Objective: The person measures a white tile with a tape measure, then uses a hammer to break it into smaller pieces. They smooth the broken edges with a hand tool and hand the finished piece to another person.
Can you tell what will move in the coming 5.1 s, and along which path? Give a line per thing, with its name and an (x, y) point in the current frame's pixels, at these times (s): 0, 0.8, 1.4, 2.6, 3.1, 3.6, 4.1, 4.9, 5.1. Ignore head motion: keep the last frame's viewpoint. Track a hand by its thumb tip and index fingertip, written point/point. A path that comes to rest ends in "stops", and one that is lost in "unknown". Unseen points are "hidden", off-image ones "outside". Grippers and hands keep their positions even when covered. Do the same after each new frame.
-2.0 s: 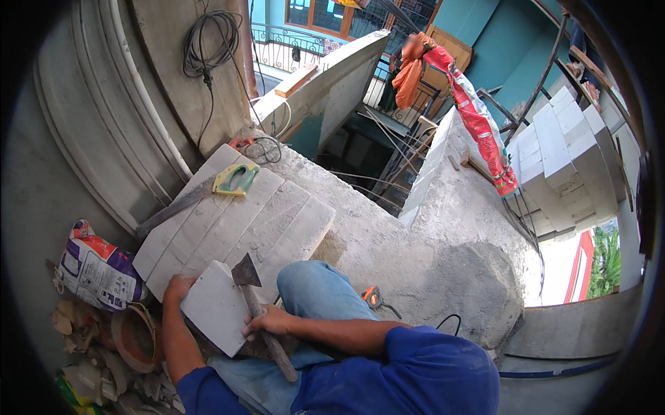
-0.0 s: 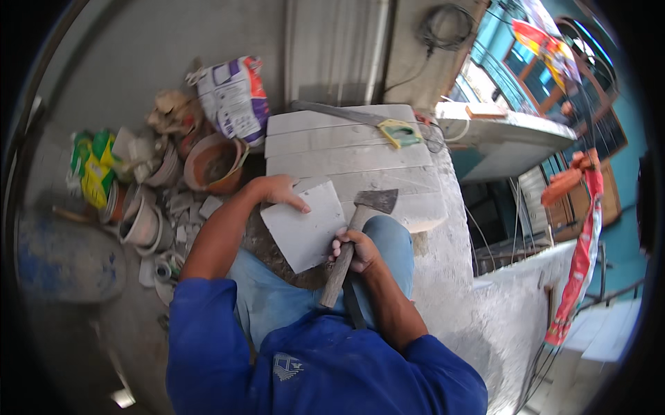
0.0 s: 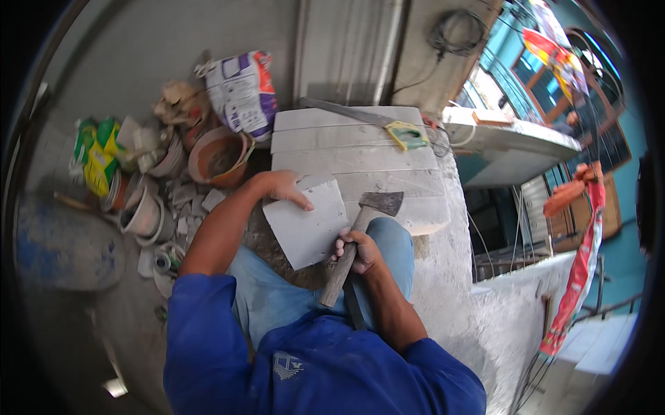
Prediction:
white square block piece: (308, 222) (212, 233) (219, 254) stops
wooden-handled hatchet: (352, 244) (330, 253) (265, 238) (246, 240) (248, 237) (244, 236) (250, 229) (244, 248) (242, 237)
left hand: (306, 212)/(299, 195) (213, 242)/(189, 213) (228, 267)/(201, 247) (231, 260)/(203, 243) stops
right hand: (342, 238)/(340, 238) (317, 257)/(321, 256) (260, 253)/(266, 238) (236, 260)/(243, 253) (240, 256)/(243, 253) (235, 254)/(238, 250) (231, 253)/(236, 248) (240, 249)/(244, 247) (235, 249)/(241, 246)

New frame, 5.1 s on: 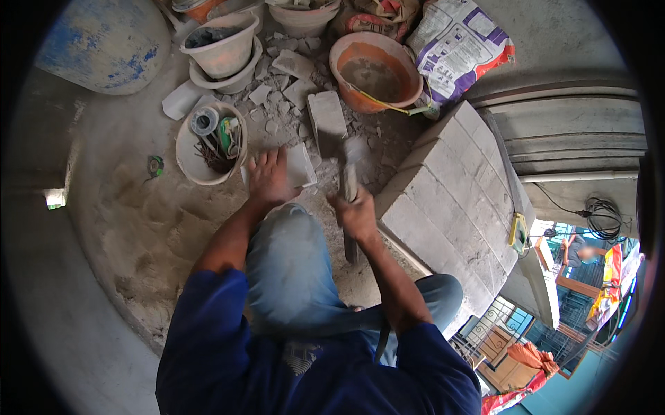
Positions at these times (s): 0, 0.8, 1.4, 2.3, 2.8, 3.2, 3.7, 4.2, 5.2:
white square block piece: (291, 169) (292, 170) (295, 167) (292, 169) (290, 164) (283, 144) (288, 142) (285, 139) (282, 140)
wooden-handled hatchet: (349, 192) (389, 142) (363, 149) (367, 138) (381, 213) (415, 239) (407, 239) (403, 233) (401, 231)
left hand: (300, 190)/(283, 144) (299, 189)/(284, 146) (300, 189)/(285, 145) (297, 188)/(281, 144) (283, 177)/(270, 140) (271, 151)/(270, 133) (275, 151)/(273, 134) (273, 149)/(271, 132) (272, 153)/(267, 131)
right hand: (331, 197)/(338, 198) (341, 151)/(349, 159) (335, 168)/(344, 174) (340, 151)/(349, 151) (366, 215)/(370, 210) (406, 231)/(407, 238) (412, 221)/(406, 224) (412, 215)/(406, 219) (421, 214)/(406, 219)

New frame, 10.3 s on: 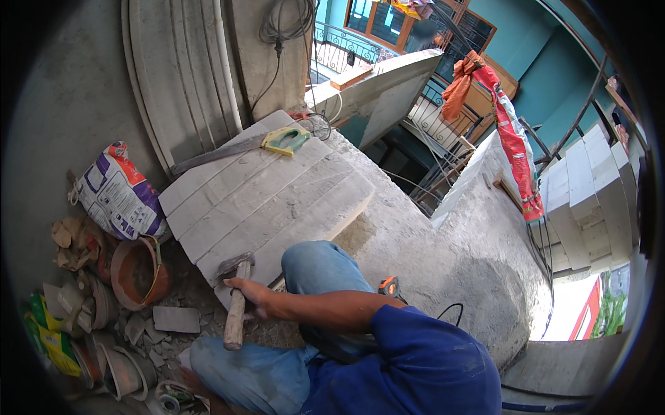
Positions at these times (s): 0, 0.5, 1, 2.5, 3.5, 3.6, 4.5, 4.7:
white square block piece: (185, 358) (184, 359) (183, 359) (203, 360) stops
wooden-handled hatchet: (238, 298) (238, 298) (236, 297) (237, 296) (229, 344) (227, 343) (207, 340) (170, 322)
left hand: (198, 368)/(177, 368) (198, 368)/(176, 368) (200, 367)/(176, 367) (218, 362)/(184, 365) (223, 366)/(189, 363) stops
right hand: (224, 281)/(229, 291) (224, 280)/(226, 289) (223, 280)/(229, 290) (229, 304)/(234, 299) (232, 356)/(235, 346) (230, 356)/(233, 346) (207, 353)/(213, 344) (174, 345)/(178, 338)

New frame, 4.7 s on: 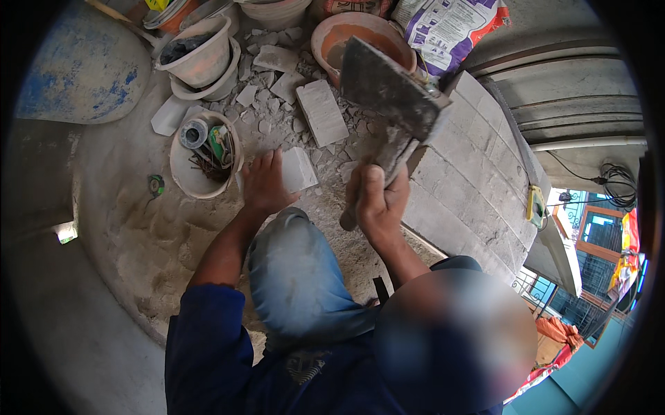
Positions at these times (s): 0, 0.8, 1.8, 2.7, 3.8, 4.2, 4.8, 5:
wooden-handled hatchet: (387, 156) (342, 192) (336, 190) (400, 141) (371, 173) (367, 146) (377, 119) (358, 140)
right hand: (356, 170)/(357, 163) (327, 173)/(335, 181) (325, 178)/(337, 182) (366, 155)/(364, 151) (346, 179)/(349, 179) (361, 146)/(348, 166) (385, 108)/(361, 136) (358, 129)/(347, 149)

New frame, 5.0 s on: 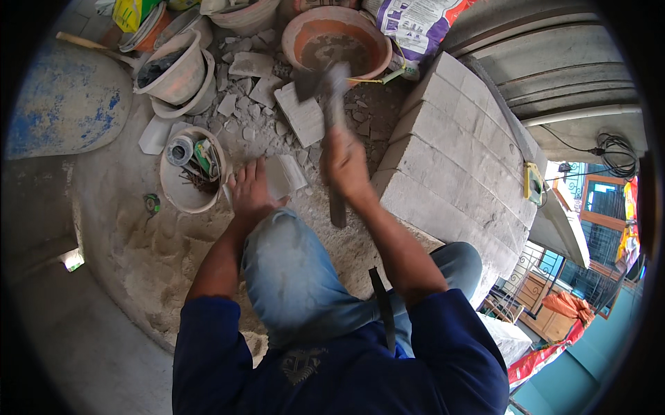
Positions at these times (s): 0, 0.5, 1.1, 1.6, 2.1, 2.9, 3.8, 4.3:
wooden-handled hatchet: (335, 140) (331, 142) (327, 193) (325, 191) (325, 198) (341, 192) (362, 179) (362, 206)
right hand: (333, 129)/(326, 150) (323, 138)/(320, 156) (322, 162)/(324, 183) (317, 160)/(321, 175) (314, 175)/(323, 193) (337, 187)/(331, 208) (359, 183)/(346, 195) (361, 189)/(352, 212)

